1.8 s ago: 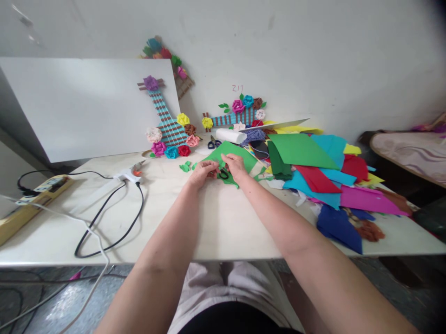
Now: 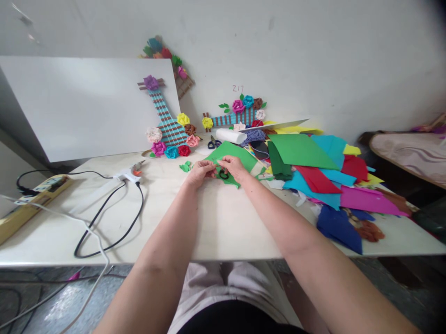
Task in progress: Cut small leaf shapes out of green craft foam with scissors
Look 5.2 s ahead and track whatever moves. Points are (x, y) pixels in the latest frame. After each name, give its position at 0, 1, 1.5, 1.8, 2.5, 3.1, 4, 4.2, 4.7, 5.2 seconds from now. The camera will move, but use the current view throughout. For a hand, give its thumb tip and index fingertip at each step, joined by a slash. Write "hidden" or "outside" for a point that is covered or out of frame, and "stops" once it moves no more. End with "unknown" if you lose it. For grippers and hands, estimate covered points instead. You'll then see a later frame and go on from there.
left hand: (218, 166)/(214, 168) (219, 168)/(216, 170) (216, 163)/(216, 168) (217, 164)/(213, 166) (209, 153)/(212, 164) (216, 159)/(211, 165) (218, 165)/(215, 167) (219, 165)/(215, 167) (220, 168)/(216, 170) (215, 162)/(212, 165)
right hand: (216, 161)/(222, 165) (217, 159)/(222, 163) (221, 162)/(220, 162) (224, 158)/(220, 161) (217, 157)/(223, 163) (221, 150)/(222, 162) (223, 150)/(222, 162) (220, 153)/(223, 163) (217, 159)/(223, 166) (226, 164)/(224, 165)

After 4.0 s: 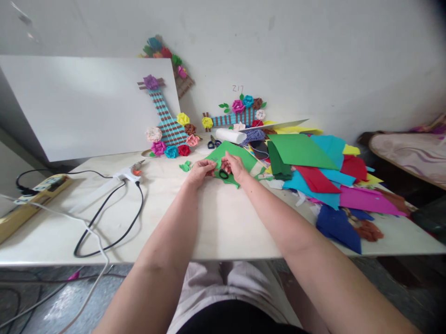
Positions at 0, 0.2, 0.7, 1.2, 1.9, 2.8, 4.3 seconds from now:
black-handled scissors: (222, 172) (222, 172) (222, 172) (222, 172) (222, 168) (224, 163) (213, 165)
small green foam leaf: (216, 164) (216, 164) (218, 164) (212, 163) (209, 160) (208, 159) (203, 153)
left hand: (218, 165)/(214, 167) (218, 165)/(215, 166) (220, 167)/(216, 170) (215, 161)/(212, 165) (211, 159)/(207, 160) (209, 161)/(204, 158) (206, 155)/(201, 156)
right hand: (223, 149)/(222, 161) (220, 153)/(223, 162) (217, 159)/(223, 165) (226, 164)/(224, 165) (227, 172)/(226, 169) (224, 166)/(223, 164) (207, 159)/(209, 166)

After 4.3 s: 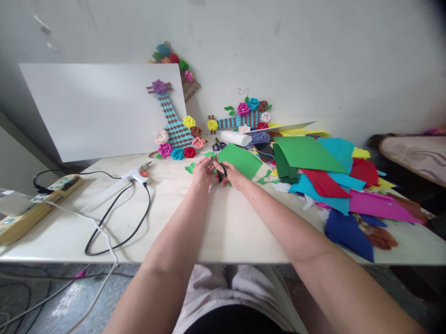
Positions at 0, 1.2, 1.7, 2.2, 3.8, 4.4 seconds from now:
black-handled scissors: (220, 167) (226, 164) (232, 161) (235, 164) (235, 164) (243, 156)
green craft foam sheet with a jagged edge: (236, 159) (236, 159) (236, 159) (236, 159) hidden (226, 153)
left hand: (212, 157)/(207, 158) (205, 156)/(200, 160) (197, 168)/(196, 168) (193, 170)/(189, 169) unknown
right hand: (213, 161)/(215, 168) (217, 159)/(220, 165) (228, 165)/(234, 164) (235, 169)/(237, 167) (237, 168)/(238, 168) (242, 160)/(246, 157)

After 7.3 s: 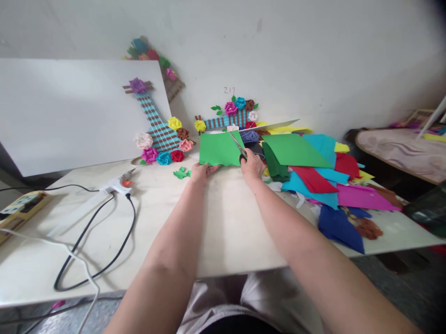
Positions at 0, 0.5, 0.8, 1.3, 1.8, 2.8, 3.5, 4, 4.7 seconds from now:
black-handled scissors: (241, 150) (243, 150) (225, 164) (231, 169) (236, 172) (228, 168) stops
right hand: (243, 159)/(243, 151) (238, 156)/(245, 152) (219, 167)/(225, 163) (223, 166)/(231, 173) (232, 170)/(235, 178) (223, 164)/(225, 173) (221, 164)/(224, 173) (221, 166)/(224, 173) (220, 171)/(226, 174)

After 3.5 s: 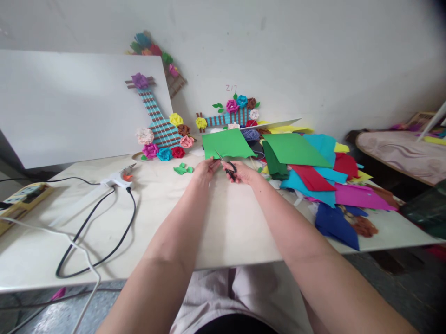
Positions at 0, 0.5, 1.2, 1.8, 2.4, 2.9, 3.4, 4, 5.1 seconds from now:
left hand: (213, 159)/(213, 156) (212, 158)/(212, 156) (211, 158)/(210, 156) (210, 157)/(208, 157) (208, 157)/(208, 157) (206, 156)/(207, 157) stops
right hand: (221, 161)/(224, 170) (220, 163)/(224, 170) (220, 168)/(226, 171) (220, 169)/(226, 171) (219, 171)/(225, 172) (219, 173)/(224, 173) (213, 171)/(222, 174) (209, 171)/(214, 166) (218, 164)/(218, 172)

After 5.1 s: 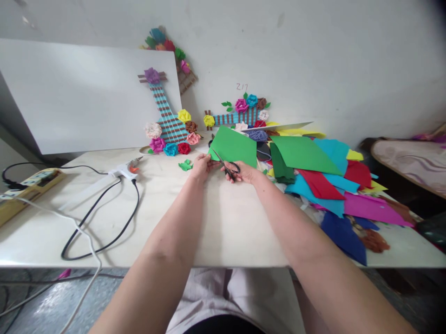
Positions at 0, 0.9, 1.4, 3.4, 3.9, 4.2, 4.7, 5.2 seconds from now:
green craft foam sheet with a jagged edge: (234, 147) (233, 146) (233, 146) (233, 143) (234, 143) (233, 140) (233, 137) (236, 143)
left hand: (211, 155)/(209, 156) (212, 154)/(209, 156) (206, 148)/(210, 152) (228, 164)/(223, 156) (227, 164)/(220, 149) (226, 164)/(220, 152) (225, 160)/(221, 155) (231, 160)/(224, 156)
right hand: (223, 162)/(222, 171) (220, 164)/(224, 172) (223, 157)/(221, 165) (230, 145)/(218, 158) (232, 145)/(220, 156) (230, 147)/(219, 159) (228, 150)/(221, 160) (227, 157)/(223, 163)

